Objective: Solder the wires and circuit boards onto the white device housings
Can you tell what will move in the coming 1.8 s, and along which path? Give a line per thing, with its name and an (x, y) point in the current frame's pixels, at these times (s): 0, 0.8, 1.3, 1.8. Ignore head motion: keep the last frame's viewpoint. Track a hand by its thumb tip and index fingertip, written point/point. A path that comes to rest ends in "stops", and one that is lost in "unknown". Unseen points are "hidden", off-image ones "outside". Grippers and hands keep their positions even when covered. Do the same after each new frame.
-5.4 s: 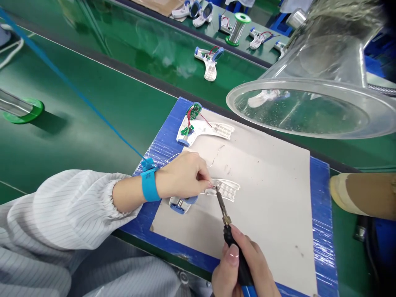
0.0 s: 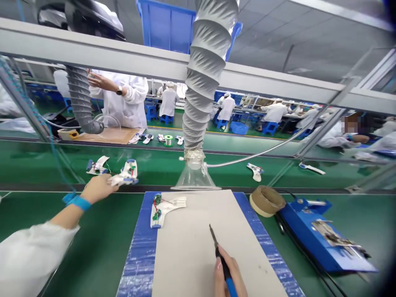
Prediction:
blue soldering iron: (222, 262) (247, 292) outside (224, 282)
white housing with circuit boards: (130, 169) (197, 242) stops
white housing with circuit boards: (122, 178) (161, 278) outside (189, 283)
left hand: (117, 187)/(112, 187) outside outside outside/(170, 277)
right hand: (220, 260)/(218, 249) (238, 273)/(240, 254) outside/(236, 285) (205, 285)/(215, 258)

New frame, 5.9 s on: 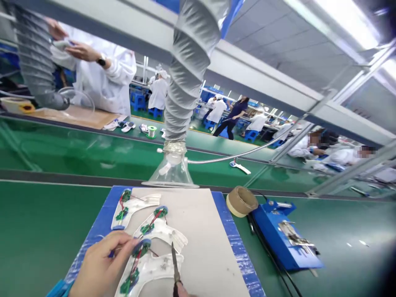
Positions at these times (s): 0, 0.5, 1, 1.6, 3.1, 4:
white housing with circuit boards: (148, 268) (146, 275) (145, 279) (150, 277) (156, 278) (158, 275)
left hand: (136, 240)/(135, 245) (156, 250)/(159, 252) (141, 269)/(136, 277) (160, 258)/(160, 261) (153, 266)/(155, 276) (154, 266)/(157, 273)

